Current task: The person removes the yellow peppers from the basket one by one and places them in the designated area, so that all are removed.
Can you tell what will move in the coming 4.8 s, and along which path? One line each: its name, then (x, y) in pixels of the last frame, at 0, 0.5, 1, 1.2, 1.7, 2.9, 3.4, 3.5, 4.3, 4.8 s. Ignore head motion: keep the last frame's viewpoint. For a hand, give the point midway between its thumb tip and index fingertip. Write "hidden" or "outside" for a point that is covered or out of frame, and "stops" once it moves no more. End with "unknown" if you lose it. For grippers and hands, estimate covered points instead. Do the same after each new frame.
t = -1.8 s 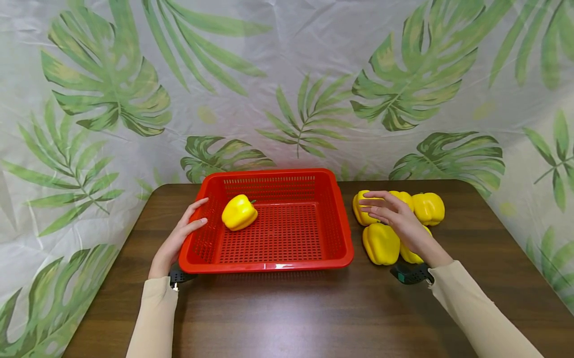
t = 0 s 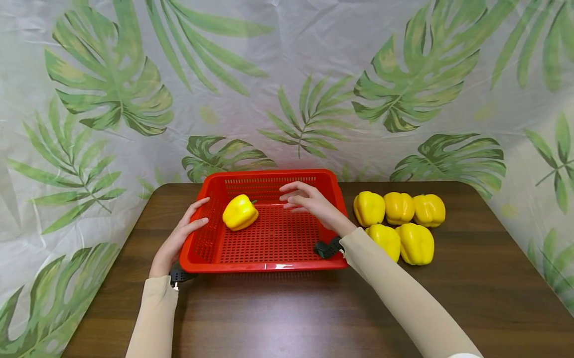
yellow bell pepper: (239, 212) (239, 212) (239, 212) (239, 212) (238, 212) (245, 213) (256, 215) (256, 215) (260, 211) (263, 211)
right hand: (290, 194) (278, 197) (263, 206) (260, 206) (252, 207) (255, 206) (262, 206) (262, 206) (267, 200) (272, 200)

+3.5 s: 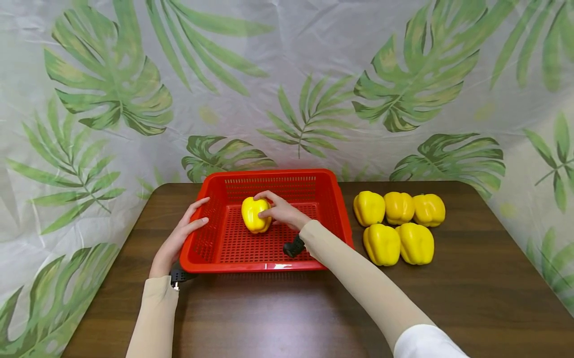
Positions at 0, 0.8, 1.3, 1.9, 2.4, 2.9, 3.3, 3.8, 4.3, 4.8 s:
yellow bell pepper: (257, 215) (260, 211) (263, 211) (279, 208) (289, 207) (298, 207) (307, 205) (319, 202) (327, 200) (342, 199)
right hand: (262, 206) (267, 200) (273, 200) (287, 197) (298, 196) (307, 196) (317, 193) (330, 190) (339, 190) (354, 188)

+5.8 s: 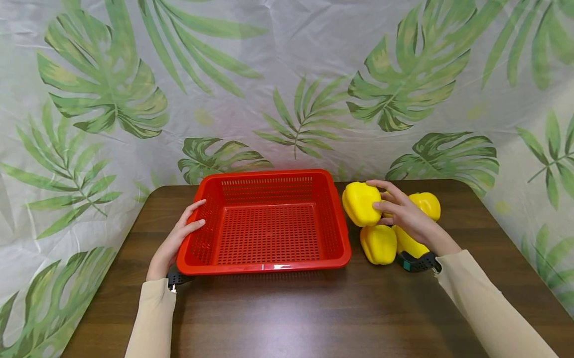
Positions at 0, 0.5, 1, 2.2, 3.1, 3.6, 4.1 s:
yellow bell pepper: (362, 204) (376, 207) (393, 212) (430, 218) (449, 229) (446, 240) (444, 241)
right hand: (374, 192) (388, 195) (405, 200) (444, 207) (464, 221) (459, 231) (456, 232)

